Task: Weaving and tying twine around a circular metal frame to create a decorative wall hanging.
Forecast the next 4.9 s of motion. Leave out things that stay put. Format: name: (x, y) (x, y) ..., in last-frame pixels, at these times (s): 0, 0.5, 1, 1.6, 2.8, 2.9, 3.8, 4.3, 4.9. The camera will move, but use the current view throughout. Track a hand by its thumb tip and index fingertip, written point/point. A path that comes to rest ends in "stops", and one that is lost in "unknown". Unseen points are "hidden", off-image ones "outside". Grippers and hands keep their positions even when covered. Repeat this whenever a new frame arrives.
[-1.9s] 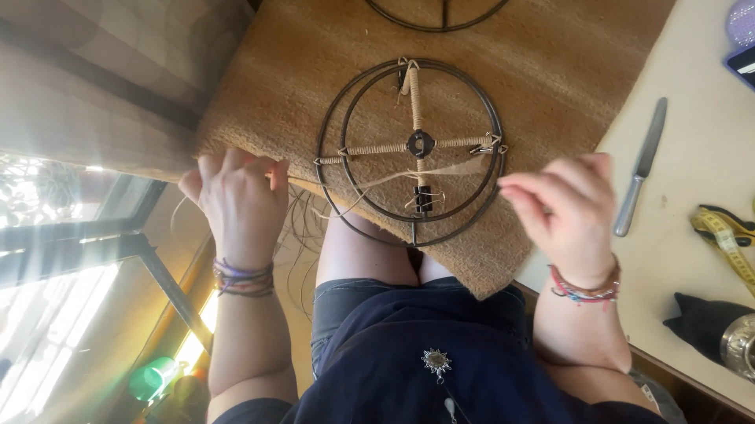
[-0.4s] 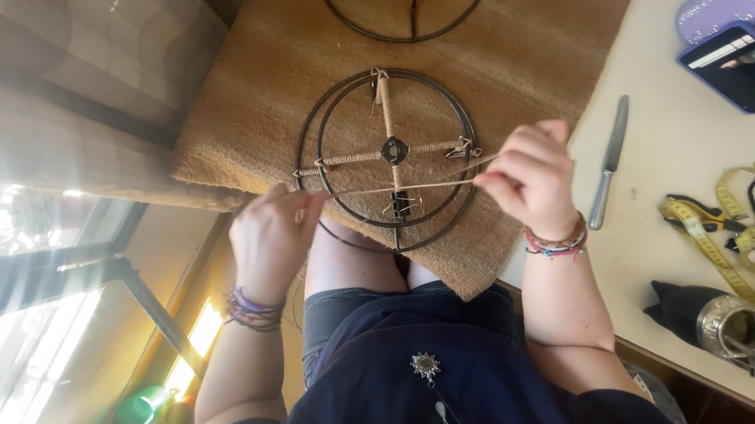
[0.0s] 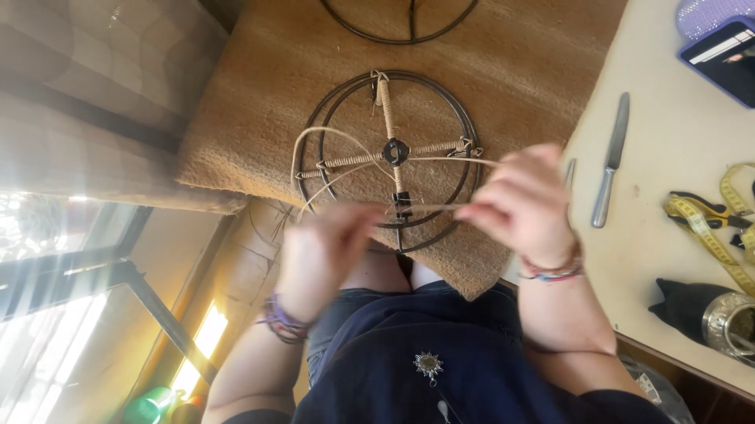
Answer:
long beige twine strand: (419, 208) (406, 188) (404, 182) (406, 224) (377, 214) (375, 215) (367, 223) (378, 185) (368, 173)
black binder clip: (402, 205) (402, 205) (402, 205) hidden (404, 207) (406, 210) (507, 152) stops
left hand: (368, 221)/(379, 212) (322, 202)/(343, 192) (298, 191)/(294, 194) (408, 234)/(421, 196) (399, 205)/(386, 209) (395, 204)/(385, 210) (346, 194)/(360, 215) (348, 196)/(364, 204) (340, 188)/(351, 196)
right hand: (458, 214)/(483, 210) (474, 182)/(497, 187) (508, 183)/(525, 186) (407, 226)/(424, 222) (419, 205)/(408, 204) (419, 207)/(412, 208) (403, 221)/(395, 219) (416, 176)/(410, 171) (388, 222)/(385, 226)

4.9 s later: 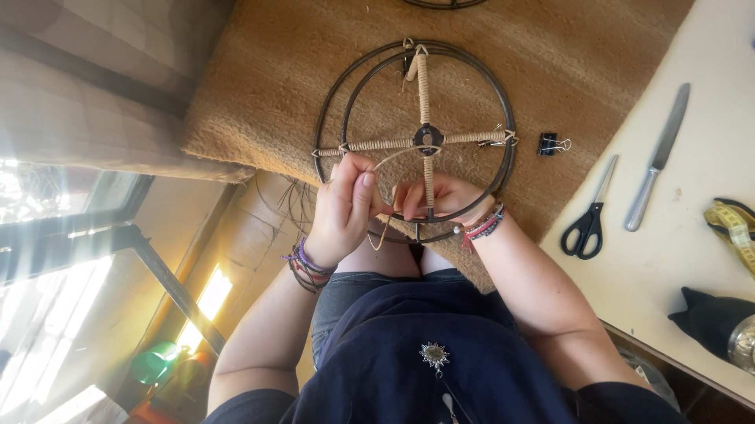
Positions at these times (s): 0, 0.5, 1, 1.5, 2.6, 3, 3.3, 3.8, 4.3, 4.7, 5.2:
long beige twine strand: (395, 157) (382, 228) (411, 186) (378, 132) (488, 206) (376, 149) (399, 23) (465, 40) (510, 51) (452, 171) (397, 151)
left hand: (366, 174)/(377, 184) (443, 171)/(457, 174) (415, 195)/(422, 178) (304, 255)/(413, 110) (498, 172)/(492, 168) (367, 130)/(340, 139) (431, 210)/(440, 200) (429, 207)/(435, 205) (453, 208)/(444, 207) (407, 190)/(415, 200) (418, 183)/(407, 182)
right hand: (411, 210)/(407, 214) (419, 205)/(410, 203) (416, 198)/(408, 202) (414, 198)/(407, 205) (414, 199)/(406, 203) (420, 199)/(410, 208) (435, 207)/(430, 214) (463, 194)/(454, 190) (489, 185)/(487, 174) (427, 210)/(422, 199) (428, 209)/(411, 214)

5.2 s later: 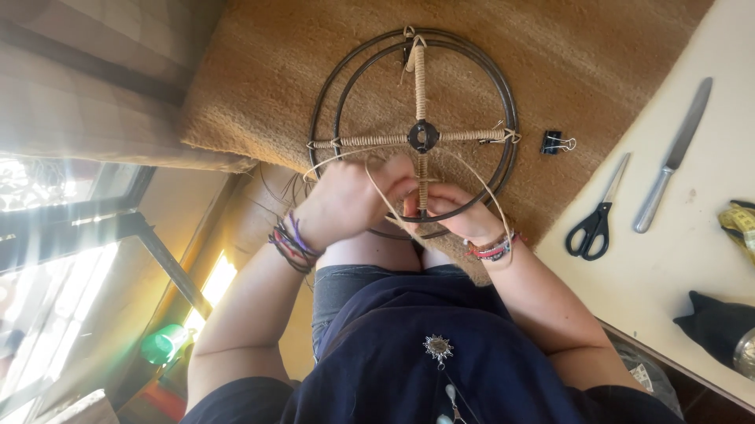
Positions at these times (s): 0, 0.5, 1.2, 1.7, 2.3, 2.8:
long beige twine strand: (395, 147) (405, 124) (410, 164) (413, 196) (414, 172) (417, 168)
left hand: (413, 181)/(403, 180) (336, 20)/(368, 11) (448, 209)/(456, 196) (453, 207)/(442, 199) (411, 193)/(415, 214) (408, 190)/(415, 210)
right hand: (426, 206)/(409, 211) (419, 204)/(414, 215) (450, 208)/(440, 206) (512, 189)/(501, 204) (423, 226)/(420, 195) (459, 177)/(439, 178)

